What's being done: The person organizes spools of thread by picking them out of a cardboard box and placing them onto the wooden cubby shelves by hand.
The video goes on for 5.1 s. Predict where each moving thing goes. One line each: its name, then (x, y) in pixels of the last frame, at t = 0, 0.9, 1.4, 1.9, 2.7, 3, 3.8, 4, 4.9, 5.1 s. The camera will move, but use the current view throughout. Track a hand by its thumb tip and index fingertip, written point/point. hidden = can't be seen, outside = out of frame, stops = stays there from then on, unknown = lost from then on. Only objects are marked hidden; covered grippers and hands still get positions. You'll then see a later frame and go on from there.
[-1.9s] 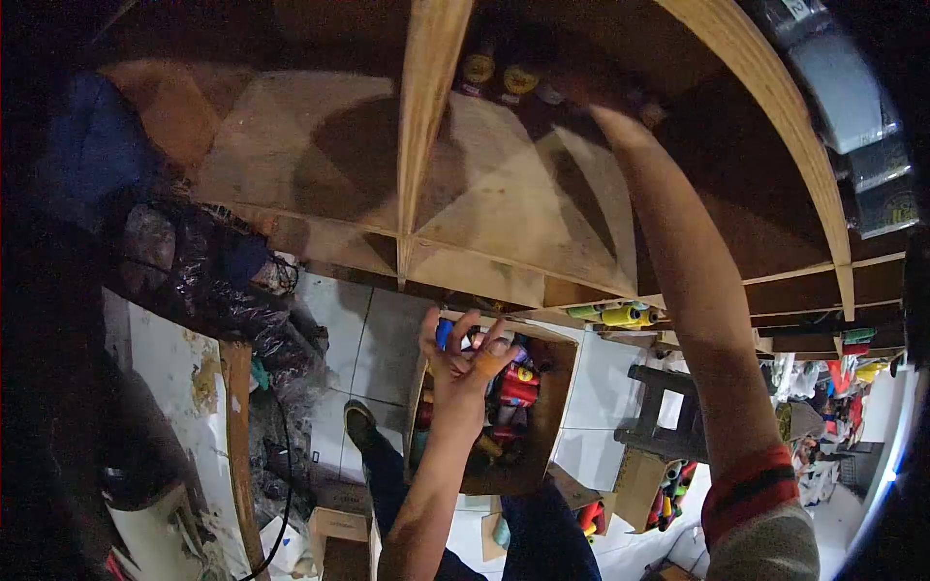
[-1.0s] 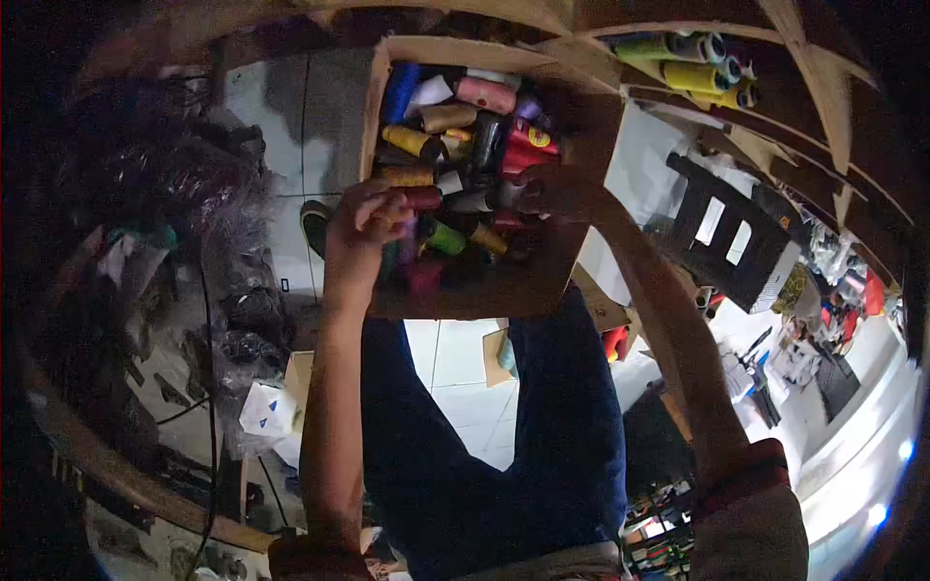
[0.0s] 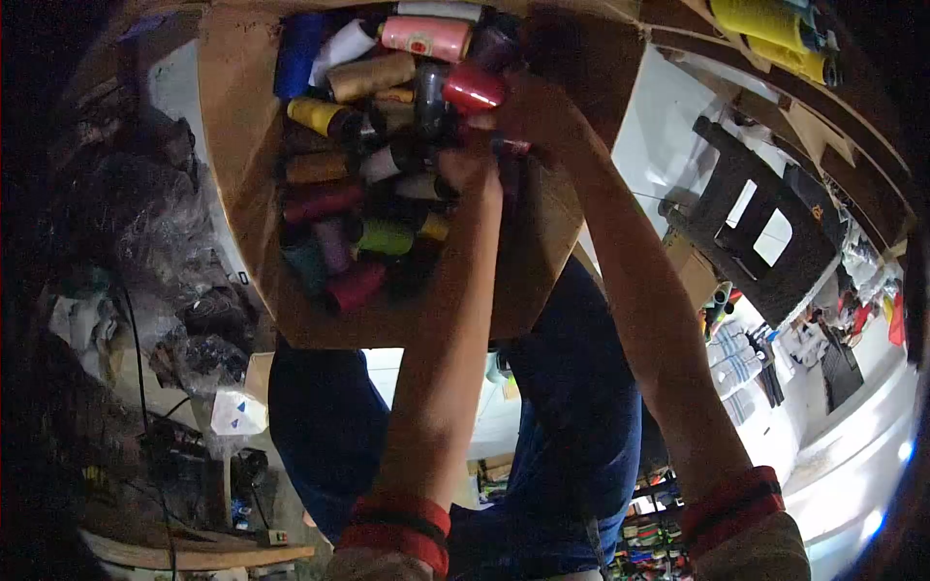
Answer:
dark grey thread spool: (430, 96) (430, 96) (437, 88) (453, 71) (417, 546) outside hidden hidden hidden hidden
pink thread spool: (426, 38) (426, 38) (426, 38) (412, 34) (341, 460) outside hidden hidden hidden hidden
red spool with yellow label: (474, 89) (382, 212) (347, 259) (322, 265) hidden hidden hidden hidden hidden hidden
red spool with blue label: (501, 144) (355, 278) (322, 265) (315, 267) hidden hidden hidden hidden hidden hidden
left hand: (472, 123)/(470, 125) (322, 276)/(359, 226) (271, 271)/(310, 225) (282, 277)/(315, 225) unknown
right hand: (467, 125)/(488, 90) (379, 241)/(407, 198) (406, 109)/(451, 93) (440, 80)/(442, 74) (512, 563)/(375, 513) outside unknown

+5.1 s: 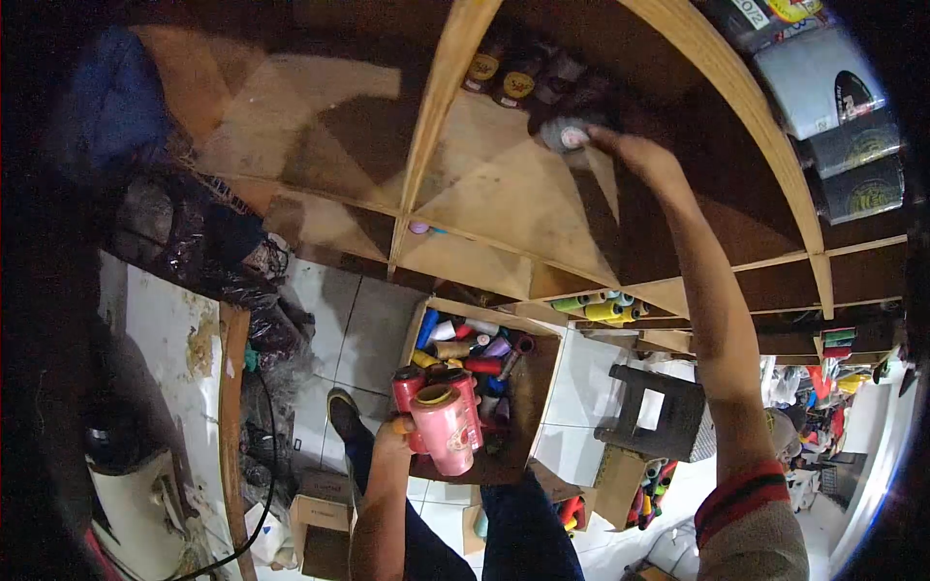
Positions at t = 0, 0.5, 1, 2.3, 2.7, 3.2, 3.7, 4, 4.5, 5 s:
dark grey thread spool: (570, 134) (552, 98) stops
pink thread spool: hidden hidden (468, 367) (581, 113) stops
red spool with yellow label: hidden hidden (449, 329) (463, 351) (476, 327) (588, 205) (609, 132) stops
red spool with blue label: hidden hidden (425, 364) (427, 365) (437, 346) (477, 363) (469, 365) (466, 354) (510, 332) (630, 159)
right hand: (604, 152)/(614, 129) (578, 115)/(588, 99) (495, 411)/(501, 361) (601, 109)/(609, 96) (510, 345)/(511, 289) (622, 189)/(627, 181) (605, 123)/(621, 122) (603, 131)/(619, 130) (527, 332)/(518, 299) (641, 163)/(645, 140)

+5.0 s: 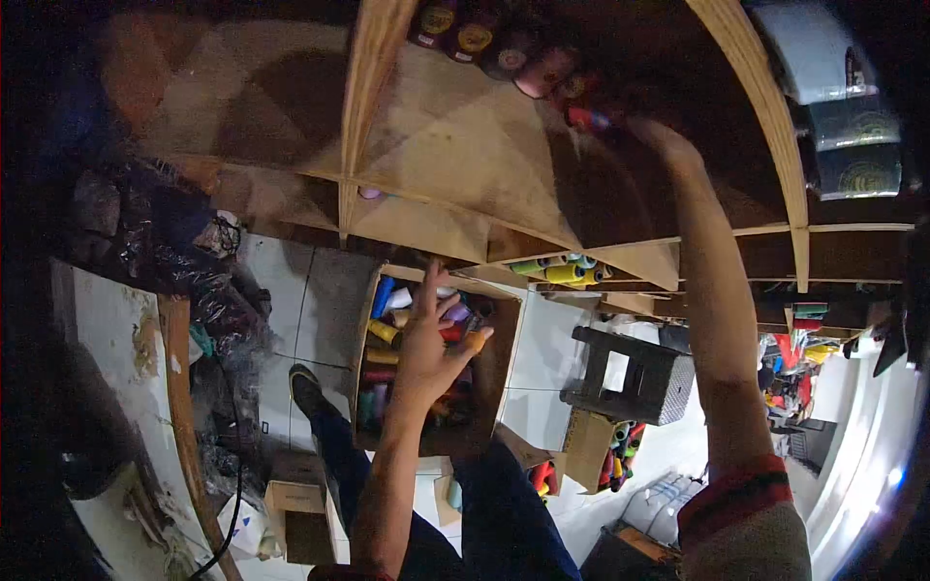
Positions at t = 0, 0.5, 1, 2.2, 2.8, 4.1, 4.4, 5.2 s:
red spool with yellow label: hidden hidden hidden hidden hidden (421, 386) (420, 371) (417, 367)
left hand: (490, 335)/(433, 263) (448, 348)/(404, 284) (439, 346)/(406, 290) unknown
right hand: (608, 120)/(614, 97) (585, 89)/(592, 73) (585, 83)/(590, 70) unknown

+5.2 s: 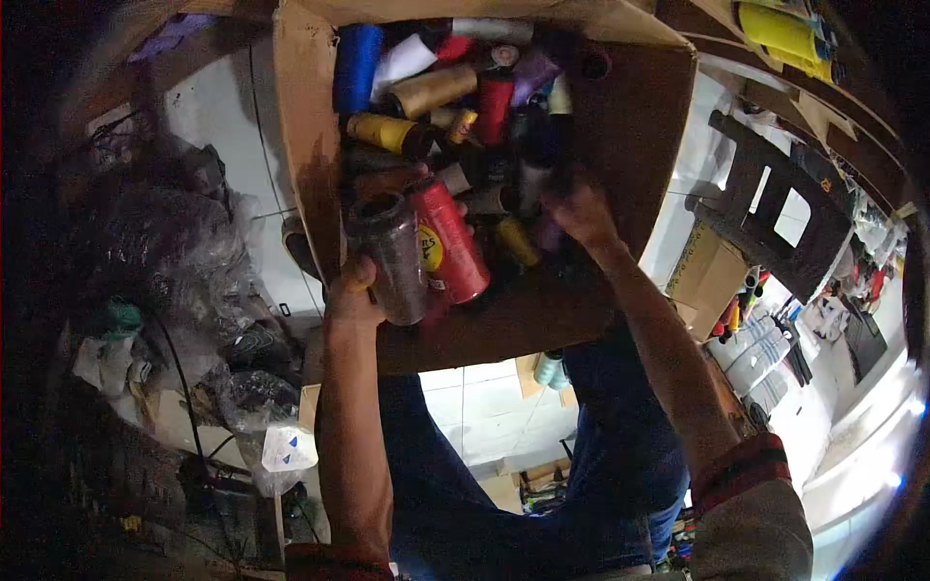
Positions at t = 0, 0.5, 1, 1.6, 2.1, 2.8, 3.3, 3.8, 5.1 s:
grey-brown wrapped spool: (389, 257) (391, 249) (402, 256) (421, 240) (417, 294) (368, 267) (340, 290) (310, 367) hidden
red spool with yellow label: (448, 240) (448, 231) (446, 232) (474, 239) (477, 286) (414, 244) hidden hidden hidden
dark brown spool with yellow label: hidden (506, 154) (532, 200) hidden hidden hidden hidden hidden hidden
left hand: (361, 263)/(426, 183) (360, 252)/(401, 179) (367, 240)/(380, 202) (394, 239)/(418, 210) (383, 288)/(422, 242) (336, 255)/(358, 212) (276, 283)/(350, 207) (282, 380)/(242, 295) unknown
right hand: (546, 192)/(555, 166) (494, 167)/(505, 146) (574, 217)/(554, 210) unknown

